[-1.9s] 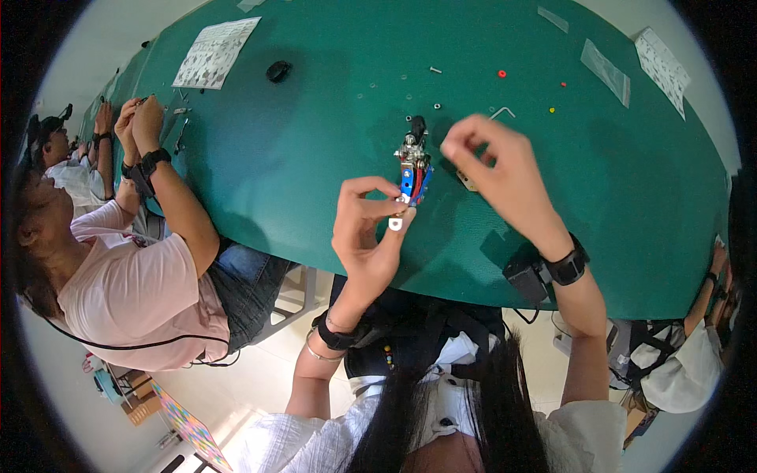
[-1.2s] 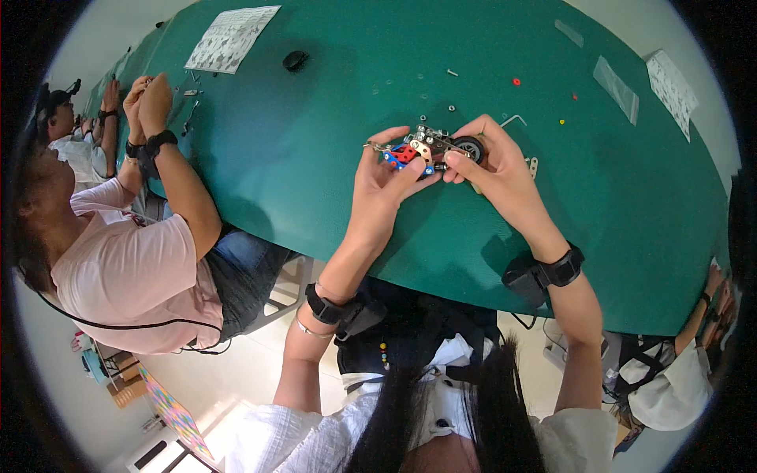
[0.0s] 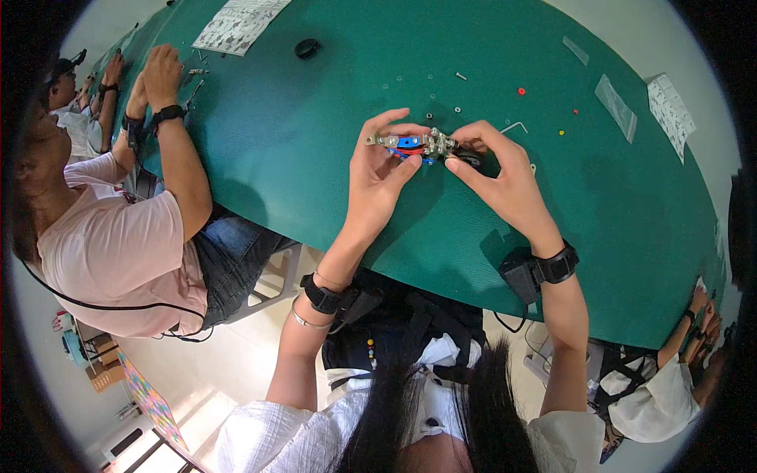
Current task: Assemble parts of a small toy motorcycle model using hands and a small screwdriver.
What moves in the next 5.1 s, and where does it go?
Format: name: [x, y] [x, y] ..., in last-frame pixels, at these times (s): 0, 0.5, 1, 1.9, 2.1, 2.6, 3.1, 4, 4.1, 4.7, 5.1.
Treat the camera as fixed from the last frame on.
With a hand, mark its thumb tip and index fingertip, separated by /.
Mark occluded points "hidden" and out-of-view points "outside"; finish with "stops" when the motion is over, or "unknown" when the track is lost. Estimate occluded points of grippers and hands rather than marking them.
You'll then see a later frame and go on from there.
toy motorcycle model: [426, 147] [426, 146] [416, 145] [412, 147] [424, 147] [433, 140] [440, 140] stops
left hand: [421, 157]/[404, 110] [412, 151]/[391, 108] [400, 141]/[378, 110] [405, 156]/[391, 122] [408, 156]/[389, 113] [411, 159]/[403, 127] [416, 163]/[402, 123] [415, 149]/[402, 111] [415, 149]/[404, 112] [410, 148]/[407, 121] [410, 148]/[407, 122]
right hand: [450, 163]/[458, 143] [449, 168]/[452, 142] [423, 177]/[434, 146] [421, 191]/[428, 141] [442, 175]/[437, 136] [461, 156]/[447, 118] [469, 157]/[459, 119] [454, 160]/[458, 108] [452, 164]/[455, 109] [443, 169]/[459, 108] [445, 162]/[462, 110]

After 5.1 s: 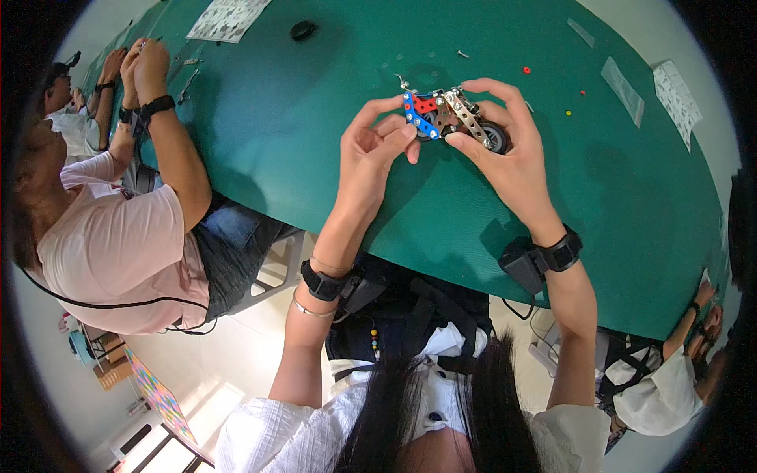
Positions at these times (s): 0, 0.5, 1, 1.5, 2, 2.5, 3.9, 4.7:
toy motorcycle model: [447, 117] [439, 116] [429, 114] [430, 115] [417, 127] [424, 145] [416, 124] [429, 126]
left hand: [413, 127]/[410, 101] [414, 133]/[393, 96] [409, 126]/[406, 105] [411, 126]/[408, 103] [414, 125]/[416, 108] [422, 146]/[429, 119] [435, 138]/[412, 118] [434, 146]/[420, 110]
right hand: [450, 141]/[466, 87] [453, 133]/[455, 98] [464, 125]/[459, 108] [469, 123]/[474, 108] [461, 133]/[453, 121] [454, 156]/[452, 128] [457, 136]/[460, 119] [475, 137]/[471, 110]

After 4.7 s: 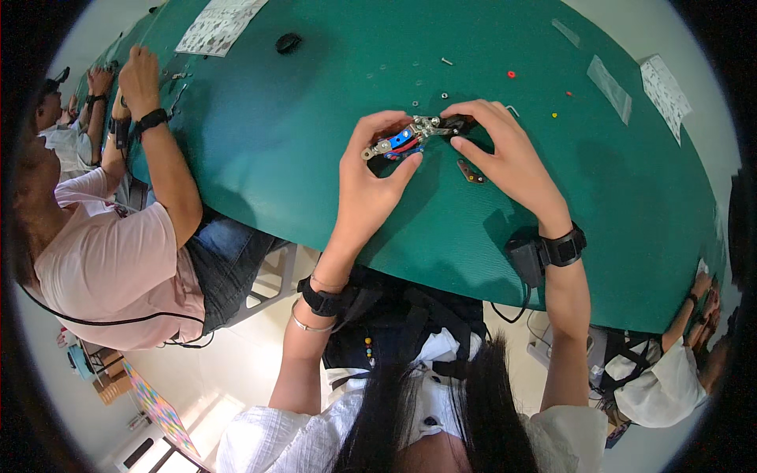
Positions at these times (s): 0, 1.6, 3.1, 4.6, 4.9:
toy motorcycle model: [414, 135] [427, 150] [426, 59] [453, 68] [456, 74]
angled metal plate with yellow spacer: [470, 173] [470, 173] [470, 173] [478, 85] [481, 88]
left hand: [420, 154]/[405, 119] [430, 154]/[427, 130] [434, 50]/[440, 52] [449, 82]/[467, 41] [458, 106]/[475, 48]
right hand: [461, 143]/[455, 116] [494, 109]/[484, 93] [526, 112]/[526, 104] [487, 89]/[486, 83] [489, 92]/[483, 80]

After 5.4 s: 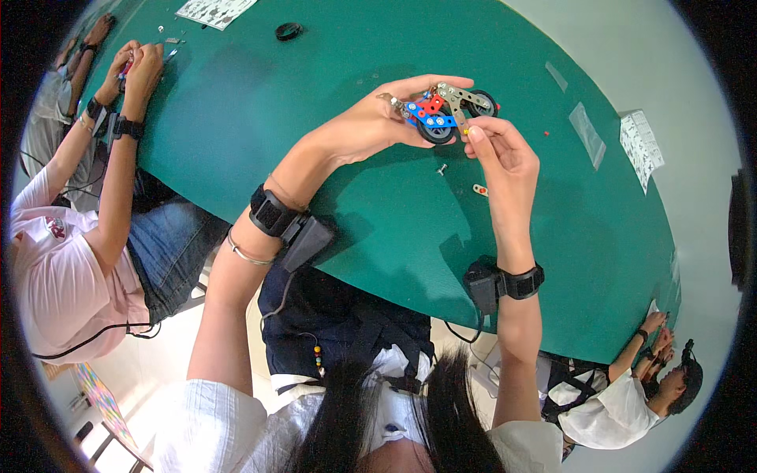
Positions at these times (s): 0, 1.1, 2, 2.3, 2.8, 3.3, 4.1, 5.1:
toy motorcycle model: [440, 110] [443, 111] [453, 108] [442, 110] [437, 115] [440, 138] [441, 123] [438, 124]
angled metal plate with yellow spacer: [462, 124] [478, 126] [489, 123] [487, 128] [476, 140] [473, 142] [467, 146] [452, 145]
left hand: [440, 146]/[470, 83] [446, 133]/[462, 102] [443, 107]/[439, 97] [432, 113]/[429, 93] [414, 126]/[421, 102] [422, 141]/[434, 122] [429, 130]/[431, 114] [431, 133]/[418, 117]
right hand: [473, 130]/[467, 123] [467, 138]/[461, 117] [482, 131]/[467, 132] [485, 134]/[475, 139] [473, 144]/[467, 146] [471, 143]/[466, 146] [451, 145]/[453, 151] [456, 154]/[448, 151]

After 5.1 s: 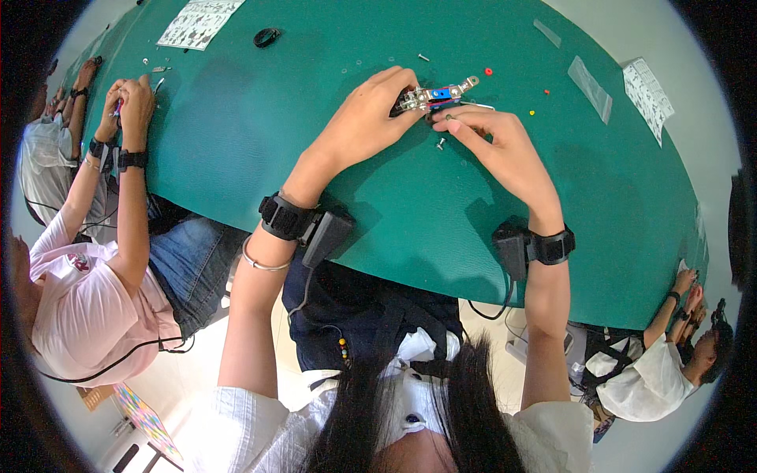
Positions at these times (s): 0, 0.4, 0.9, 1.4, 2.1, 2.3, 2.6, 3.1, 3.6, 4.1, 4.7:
toy motorcycle model: [428, 98] [431, 102] [425, 96] [422, 91] [417, 95] [417, 95] [417, 95] [419, 95] [414, 89] [414, 100] [430, 113]
angled metal plate with yellow spacer: [451, 118] [448, 118] [452, 108] [457, 98] [470, 98] [465, 104] [467, 102] [464, 105] [451, 102] [458, 92] [473, 99]
left hand: [424, 109]/[408, 95] [423, 114]/[413, 98] [416, 117]/[411, 94] [419, 113]/[404, 91] [423, 109]/[420, 70] [355, 38]/[370, 36] [349, 42]/[362, 48] [422, 124]/[429, 84] [416, 98]/[407, 91] [422, 102]/[429, 91] [427, 120]/[438, 101]
right hand: [451, 125]/[444, 124] [448, 126]/[443, 122] [452, 116]/[446, 112] [455, 107]/[444, 104] [470, 103]/[458, 116] [467, 111]/[467, 125] [467, 112]/[470, 116] [470, 110]/[474, 112] [457, 107]/[456, 106] [462, 99]/[458, 97] [494, 85]/[478, 87]

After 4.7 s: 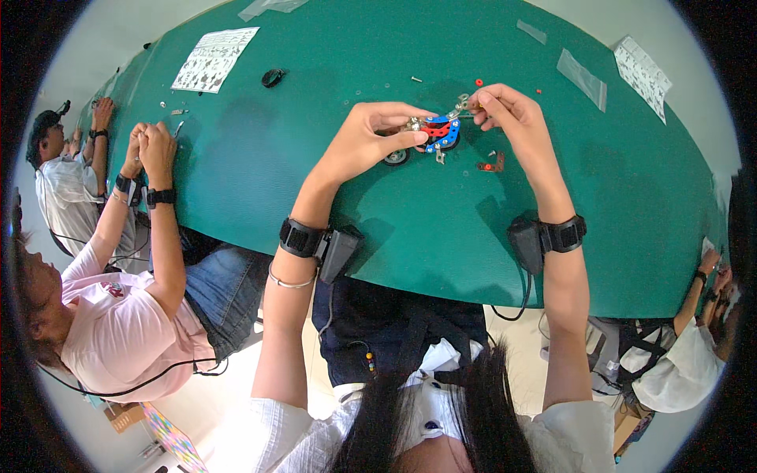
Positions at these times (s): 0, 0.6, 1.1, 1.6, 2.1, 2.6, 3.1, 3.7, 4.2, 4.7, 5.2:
toy motorcycle model: [428, 131] [426, 120] [427, 116] [428, 120] [402, 96] [417, 107] [420, 106] [416, 103] [420, 104] [422, 118] [413, 118]
angled metal plate with yellow spacer: [466, 112] [456, 129] [460, 124] [460, 122] [456, 118] [428, 119] [431, 110] [434, 104] [433, 108] [435, 113] [464, 122]
left hand: [426, 139]/[434, 119] [428, 135]/[429, 111] [428, 135]/[431, 104] [422, 138]/[433, 108] [402, 105]/[396, 85] [419, 123]/[404, 99] [422, 123]/[410, 102] [415, 116]/[411, 99] [418, 120]/[408, 101] [421, 127]/[415, 105] [406, 123]/[405, 99]
right hand: [483, 96]/[469, 100] [460, 115]/[448, 109] [464, 112]/[455, 103] [464, 109]/[453, 103] [461, 112]/[459, 112] [442, 115]/[436, 115] [444, 107]/[439, 104] [446, 106]/[443, 98] [438, 114]/[437, 104] [449, 108]/[449, 107] [470, 105]/[467, 110]

